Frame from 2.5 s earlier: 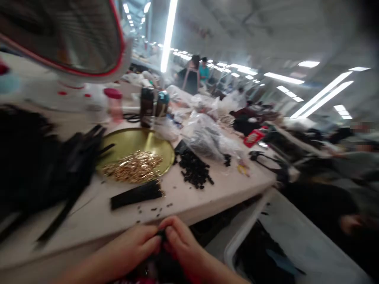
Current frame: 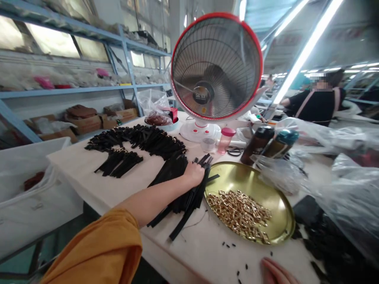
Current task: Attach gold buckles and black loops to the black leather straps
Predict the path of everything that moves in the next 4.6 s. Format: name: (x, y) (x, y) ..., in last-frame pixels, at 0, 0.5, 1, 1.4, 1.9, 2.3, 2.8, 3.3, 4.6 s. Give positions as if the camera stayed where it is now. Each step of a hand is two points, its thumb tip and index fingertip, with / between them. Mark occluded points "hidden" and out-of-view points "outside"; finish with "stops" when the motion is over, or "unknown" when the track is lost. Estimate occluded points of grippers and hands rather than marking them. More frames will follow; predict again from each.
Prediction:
black leather strap: hidden (226, 222) outside outside outside outside outside outside outside
left hand: (202, 173)/(201, 173) (245, 191)/(239, 183) outside outside outside outside outside outside outside

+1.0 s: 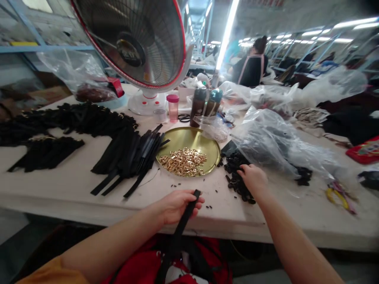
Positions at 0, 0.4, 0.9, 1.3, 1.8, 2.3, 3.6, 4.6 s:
black leather strap: (183, 223) (181, 249) (189, 206) (173, 241) (185, 213) (177, 231) (181, 230) (181, 229)
small black loop: hidden (227, 184) (200, 197) (198, 208) (197, 209) (194, 211) (195, 225) (193, 219)
left hand: (198, 200)/(201, 194) (196, 215)/(203, 210) (191, 205)/(192, 215) (189, 217)/(200, 225) (188, 209)/(195, 218) (190, 213)/(188, 221) (188, 229)/(185, 233) (188, 223)/(187, 229)
right hand: (240, 170)/(242, 168) (224, 186)/(229, 187) (201, 197)/(199, 193) (198, 205)/(197, 206) (199, 208)/(199, 205) (200, 209)/(200, 208) (197, 225)/(198, 220) (196, 219)/(197, 213)

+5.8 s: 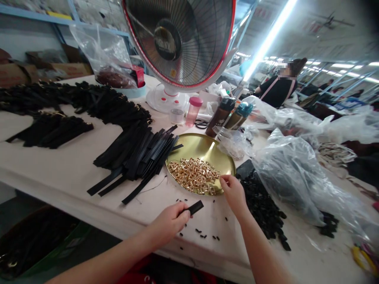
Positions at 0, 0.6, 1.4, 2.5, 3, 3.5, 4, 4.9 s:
black leather strap: (189, 211) (187, 201) (187, 215) (193, 237) (190, 238) (189, 237) (188, 237) (191, 234)
gold buckle: (221, 178) (216, 190) (197, 222) (194, 235) (191, 237) (191, 237) stops
left hand: (190, 212)/(190, 218) (192, 207)/(191, 210) (192, 223)/(192, 224) (194, 237)/(189, 250) (190, 236)/(187, 251) (189, 240)/(189, 247) (188, 246)/(190, 246) (189, 241)/(189, 247)
right hand: (221, 178)/(220, 180) (215, 191)/(216, 196) (202, 225)/(201, 225) (196, 242)/(198, 234) (192, 243)/(196, 234) (193, 241)/(197, 228) (194, 242)/(195, 230) (193, 241)/(199, 230)

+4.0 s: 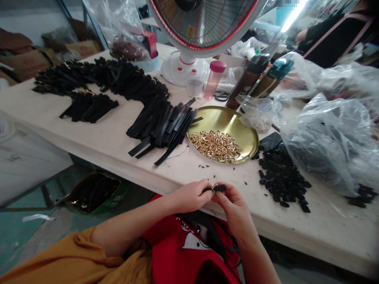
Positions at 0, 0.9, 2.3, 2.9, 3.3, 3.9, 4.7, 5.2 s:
black leather strap: (212, 189) (214, 187) (214, 190) (215, 191) (214, 192) (215, 195) (216, 186) (218, 176)
gold buckle: (214, 189) (214, 187) (218, 189) (213, 195) (210, 193) (210, 195) (213, 185) (214, 178)
small black loop: hidden hidden hidden hidden hidden hidden (249, 181) (253, 170)
left hand: (212, 194)/(213, 195) (213, 191)/(212, 196) (213, 194)/(210, 199) (215, 195)/(210, 200) (212, 196)/(209, 200) (213, 201)/(208, 203) (219, 188)/(216, 192) (223, 182)/(219, 182)
right hand: (217, 192)/(218, 185) (217, 192)/(221, 185) (220, 188)/(222, 186) (220, 193)/(215, 195) (215, 195)/(212, 194) (214, 196)/(214, 195) (251, 183)/(248, 183) (252, 172)/(252, 178)

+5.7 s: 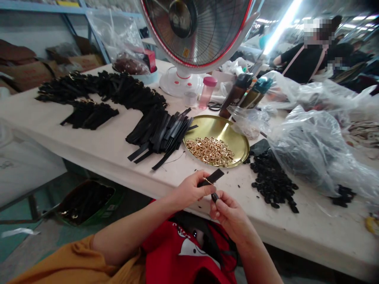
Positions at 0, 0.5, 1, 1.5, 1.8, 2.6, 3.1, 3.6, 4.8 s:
black leather strap: (210, 179) (215, 188) (212, 187) (208, 184) (209, 184) (215, 192) (211, 182) (211, 188) (211, 194)
gold buckle: (208, 181) (213, 189) (212, 188) (208, 186) (209, 187) (212, 194) (210, 184) hidden hidden
small black loop: (214, 197) (220, 196) (215, 193) (214, 193) (216, 194) (216, 197) (215, 188) (220, 188) (220, 193)
left hand: (216, 189)/(213, 183) (220, 196)/(220, 192) (214, 196)/(215, 192) (211, 191)/(210, 188) (213, 194)/(211, 192) (213, 196)/(213, 194) (212, 189)/(211, 188) (210, 190)/(209, 197) (210, 195)/(211, 203)
right hand: (216, 201)/(216, 201) (220, 198)/(222, 199) (215, 193)/(216, 194) (214, 197)/(215, 193) (218, 197)/(218, 194) (218, 196)/(222, 192) (215, 189)/(214, 186) (222, 188)/(223, 188) (222, 194)/(220, 193)

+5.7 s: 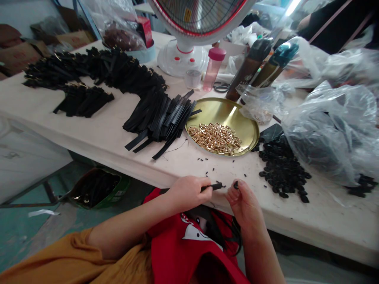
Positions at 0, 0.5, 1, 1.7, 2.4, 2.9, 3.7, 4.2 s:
black leather strap: (212, 187) (216, 181) (216, 185) (215, 182) (216, 181) (217, 185) (209, 188) (208, 191)
gold buckle: hidden hidden hidden hidden (226, 187) (222, 189) (217, 192) (224, 190)
small black loop: (236, 185) (224, 180) (226, 181) (224, 179) (225, 177) (224, 184) hidden hidden
left hand: (211, 189)/(209, 196) (216, 183)/(213, 192) (215, 188)/(214, 194) (215, 183)/(215, 190) (216, 183)/(216, 190) (219, 188)/(219, 187) (213, 190)/(211, 188) (211, 195)/(208, 190)
right hand: (235, 181)/(233, 185) (229, 180)/(226, 177) (231, 176)/(231, 172) (229, 179)/(227, 173) (234, 183)/(226, 178) (227, 182)/(227, 184) (219, 190)/(213, 187) (219, 190)/(215, 191)

